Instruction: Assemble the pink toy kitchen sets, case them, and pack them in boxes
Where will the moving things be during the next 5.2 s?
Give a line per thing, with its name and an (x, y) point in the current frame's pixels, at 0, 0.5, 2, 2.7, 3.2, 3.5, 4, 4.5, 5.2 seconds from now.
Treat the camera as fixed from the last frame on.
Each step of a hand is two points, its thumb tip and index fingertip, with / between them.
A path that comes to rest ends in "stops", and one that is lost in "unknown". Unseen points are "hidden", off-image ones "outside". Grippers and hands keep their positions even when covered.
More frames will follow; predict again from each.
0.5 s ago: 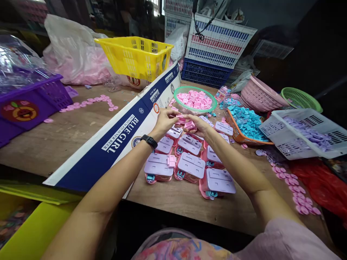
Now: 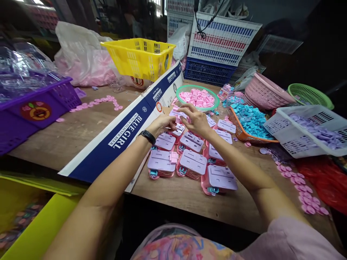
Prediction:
pink plastic toy door: (177, 124) (174, 121) stops
pink plastic toy door: (173, 157) (173, 157) (170, 155) (161, 132) (161, 132) stops
pink plastic toy door: hidden hidden hidden hidden hidden hidden (162, 148) (158, 152) (156, 155)
handful of pink toy parts: hidden hidden (179, 151) (179, 145) (179, 142) (179, 140) hidden hidden (179, 149)
left hand: (179, 120)/(176, 122) (169, 115)/(166, 117) (173, 159)/(171, 148) (157, 131)/(156, 131) (160, 132)/(157, 132) (168, 141)/(166, 134) (163, 153)/(163, 145) (156, 152)/(156, 150) (158, 151)/(157, 144)
right hand: (181, 117)/(175, 113) (175, 118)/(176, 122) (172, 156)/(170, 151) (163, 130)/(163, 131) (162, 132)/(165, 136) (176, 121)/(168, 132) (163, 150)/(165, 149) (158, 150)/(159, 151) (179, 127)/(168, 136)

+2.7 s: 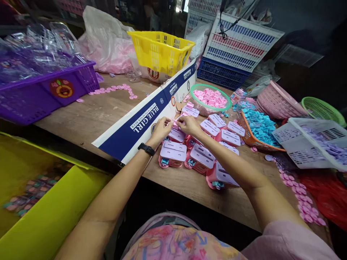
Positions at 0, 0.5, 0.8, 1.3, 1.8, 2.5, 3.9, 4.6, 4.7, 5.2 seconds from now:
pink plastic toy door: hidden hidden hidden (179, 137) (171, 142) (170, 144) stops
left hand: (172, 122)/(171, 123) (174, 124)/(171, 124) (184, 132)/(183, 126) (182, 141)/(180, 134) (171, 141)/(170, 140) (175, 139)/(175, 133) (211, 118)/(215, 116) (222, 115)/(218, 114) stops
right hand: (177, 122)/(177, 124) (176, 125)/(177, 129) (193, 115)/(183, 125) (182, 138)/(181, 139) (172, 140)/(172, 141) (197, 120)/(184, 128) (221, 114)/(220, 118) (221, 114)/(220, 118) (220, 115)/(219, 118) (221, 103)/(222, 101)

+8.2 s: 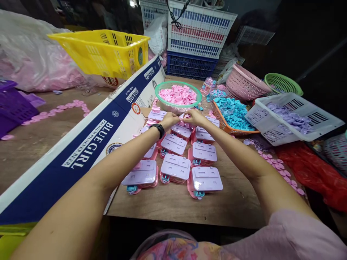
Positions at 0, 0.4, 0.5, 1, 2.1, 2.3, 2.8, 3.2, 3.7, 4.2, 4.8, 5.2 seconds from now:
pink plastic toy door: hidden hidden hidden (190, 129) (176, 130) (174, 129) (173, 132) (173, 133) stops
pink plastic toy door: hidden hidden hidden hidden hidden hidden hidden (183, 141) (181, 155) (174, 158) stops
handful of pink toy parts: hidden hidden hidden (197, 133) hidden hidden hidden hidden (197, 166) (196, 164) (195, 161) (194, 160)
left hand: (183, 121)/(179, 122) (182, 122)/(178, 121) (182, 121)/(178, 120) (189, 134)/(188, 132) (172, 130)/(171, 132) (171, 133)/(171, 134) (172, 136)/(166, 135) (191, 146)/(186, 143) (176, 160)/(180, 154) (162, 160)/(172, 157) (157, 170)/(173, 162) (191, 175)/(188, 161)
right hand: (182, 120)/(184, 120) (181, 121)/(181, 119) (181, 122)/(182, 121) (185, 118)/(190, 123) (177, 133)/(181, 134) (175, 133)/(176, 132) (176, 135)/(175, 135) (188, 143)/(180, 139) (184, 157)/(181, 152) (173, 161)/(179, 161) (175, 157)/(176, 161) (189, 140)/(187, 151)

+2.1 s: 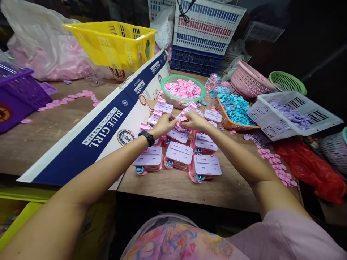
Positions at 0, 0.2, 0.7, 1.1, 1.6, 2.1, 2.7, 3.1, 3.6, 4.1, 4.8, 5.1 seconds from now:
pink plastic toy door: hidden hidden hidden (187, 129) (185, 139) (178, 144) stops
pink plastic toy door: hidden hidden hidden hidden hidden hidden hidden hidden (209, 148) (217, 149) (207, 156) (206, 156)
left hand: (177, 120)/(176, 122) (175, 123)/(175, 124) (176, 126)/(171, 124) (194, 133)/(189, 130) (181, 143)/(184, 139) (167, 145)/(176, 144) (162, 154)/(177, 148) (193, 157)/(191, 146) (212, 155)/(211, 148) (225, 155)/(213, 148) (193, 165)/(207, 159) (193, 165)/(206, 158)
right hand: (181, 123)/(185, 124) (179, 124)/(180, 123) (180, 125)/(179, 126) (191, 132)/(184, 128) (188, 140)/(185, 138) (177, 146)/(182, 148) (178, 144)/(180, 148) (193, 127)/(190, 138) (213, 132)/(200, 141) (225, 137)/(214, 145) (208, 158)/(206, 158) (207, 155)/(207, 157)

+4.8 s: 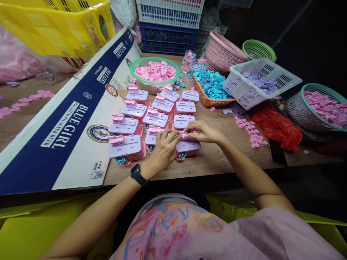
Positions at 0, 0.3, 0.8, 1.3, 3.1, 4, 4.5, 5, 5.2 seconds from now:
pink plastic toy door: hidden hidden hidden (189, 115) (181, 116) stops
left hand: (172, 145)/(183, 137) (172, 146)/(183, 136) (169, 148)/(183, 139) (189, 120)/(187, 113) (170, 126)/(179, 122) (166, 88)/(171, 92) (176, 93)/(182, 93) (179, 95)/(185, 95) (180, 93)/(187, 92)
right hand: (182, 136)/(183, 136) (184, 133)/(185, 135) (185, 133)/(185, 136) (188, 119)/(187, 107) (179, 106)/(179, 111) unknown

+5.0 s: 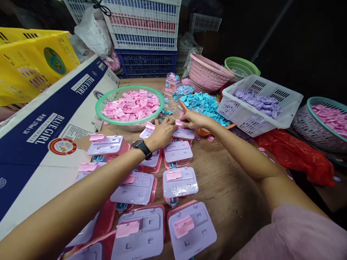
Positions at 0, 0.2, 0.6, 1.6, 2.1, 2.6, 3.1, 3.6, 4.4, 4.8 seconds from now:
pink plastic toy door: hidden hidden hidden (182, 120) (174, 145) stops
left hand: (168, 134)/(176, 132) (169, 132)/(178, 127) (172, 132)/(178, 129) (176, 127)/(177, 120) (166, 144)/(169, 146) (162, 153)/(172, 151) (163, 154)/(171, 152) (163, 156)/(171, 153) (160, 157)/(170, 152) (160, 157)/(170, 152)
right hand: (181, 126)/(186, 126) (182, 126)/(183, 128) (183, 117)/(180, 117) (182, 126)/(183, 121) (173, 151)/(179, 149) (175, 150)/(179, 147) (175, 145)/(177, 147) (174, 145)/(174, 145) (203, 124)/(209, 116) (200, 128)/(204, 117)

